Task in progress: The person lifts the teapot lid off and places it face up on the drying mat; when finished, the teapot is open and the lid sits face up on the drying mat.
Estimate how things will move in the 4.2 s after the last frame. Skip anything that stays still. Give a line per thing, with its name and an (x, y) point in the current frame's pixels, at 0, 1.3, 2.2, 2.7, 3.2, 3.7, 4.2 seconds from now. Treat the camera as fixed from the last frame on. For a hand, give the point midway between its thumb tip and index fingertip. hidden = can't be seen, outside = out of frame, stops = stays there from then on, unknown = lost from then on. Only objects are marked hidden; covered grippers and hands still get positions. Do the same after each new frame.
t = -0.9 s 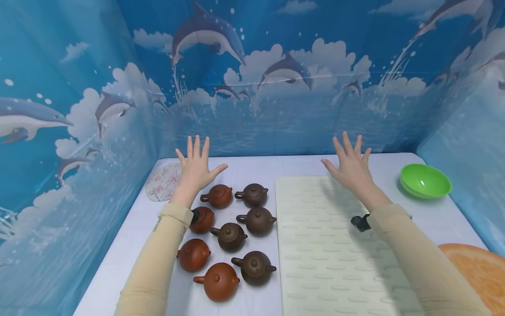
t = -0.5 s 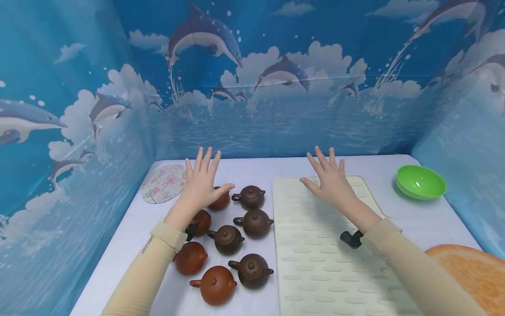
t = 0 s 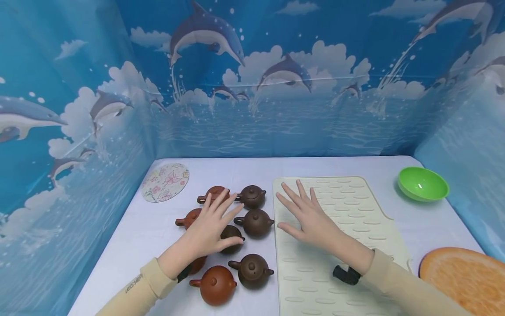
dark brown teapot lid: (252, 267) (252, 267) (255, 262) (288, 249) (312, 246) (311, 249) (310, 250)
left hand: (250, 222) (250, 264) (250, 264) (251, 264) (250, 264) (250, 264) (251, 257)
right hand: (285, 209) (256, 271) (262, 258) (296, 242) (318, 241) (317, 244) (318, 235)

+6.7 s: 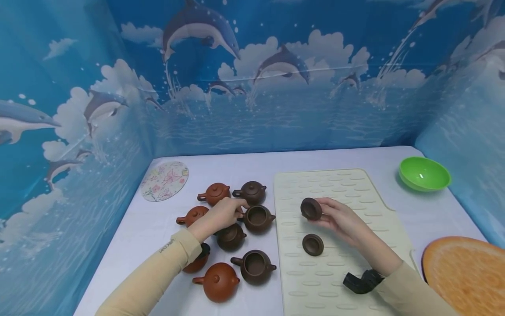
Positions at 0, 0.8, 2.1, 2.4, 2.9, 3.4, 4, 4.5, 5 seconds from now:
dark brown teapot lid: (311, 209) (331, 220) (347, 243) stops
dark brown teapot lid: (252, 188) (252, 188) (252, 188) (252, 188) (252, 188) (251, 189) (252, 188) (254, 184) (276, 188)
left hand: (253, 213) (253, 213) (253, 211) (248, 191) (250, 182) (250, 191) stops
right hand: (319, 203) (342, 212) (357, 225) (325, 199) (272, 180) (255, 188) (257, 188) (262, 181) (285, 184)

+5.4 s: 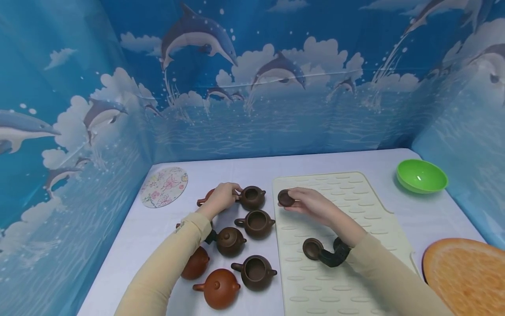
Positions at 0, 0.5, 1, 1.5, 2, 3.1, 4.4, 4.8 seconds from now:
dark brown teapot lid: (286, 198) (334, 202) (369, 236) (372, 245) stops
dark brown teapot lid: (228, 237) (228, 237) (228, 237) (228, 237) (228, 237) (228, 237) (227, 233) (249, 220)
left hand: (247, 195) (248, 194) (248, 194) (247, 194) (244, 189) (227, 233) stops
right hand: (296, 192) (343, 196) (375, 230) (377, 235) (369, 221) (239, 228) (235, 235) (256, 216)

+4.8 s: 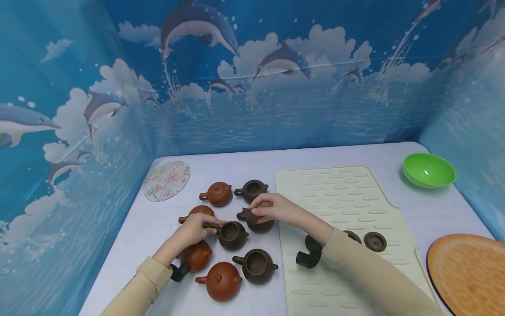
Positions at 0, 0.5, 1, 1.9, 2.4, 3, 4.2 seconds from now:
dark brown teapot lid: (251, 215) (286, 202) (308, 206) (312, 213) stops
left hand: (228, 228) (228, 228) (228, 228) (228, 228) (228, 228) (226, 231) (218, 278)
right hand: (258, 211) (295, 195) (315, 199) (320, 205) (323, 204) (306, 199) (224, 282)

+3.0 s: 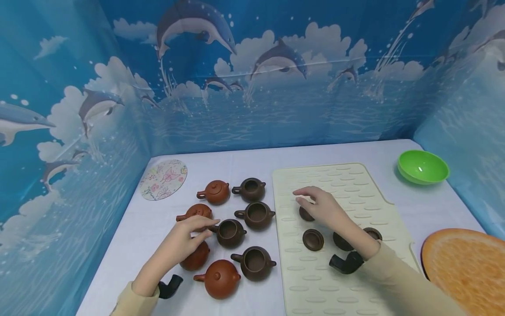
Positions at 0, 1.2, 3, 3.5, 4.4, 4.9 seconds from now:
red clay teapot lid: (218, 276) (217, 279) (339, 205) (336, 208) stops
left hand: (224, 229) (216, 276) (217, 278) (217, 277) (186, 243) (189, 246)
right hand: (303, 196) (222, 279) (350, 197) (348, 202) (263, 211) (203, 239)

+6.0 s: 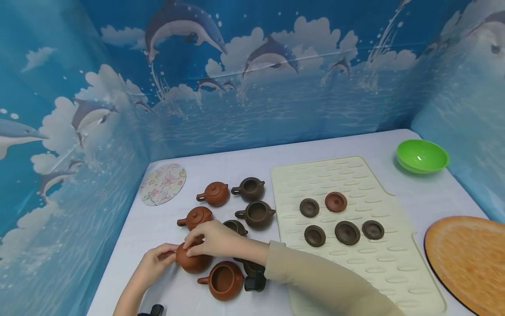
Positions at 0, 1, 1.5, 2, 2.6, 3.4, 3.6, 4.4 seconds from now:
red clay teapot lid: (189, 252) (354, 196) (369, 197) (365, 198) stops
left hand: (189, 252) (191, 252) (191, 252) (190, 252) (191, 251) (188, 244) (184, 229) (196, 218)
right hand: (195, 252) (364, 188) (377, 189) (374, 191) (378, 193) (380, 182) (361, 171) (228, 197)

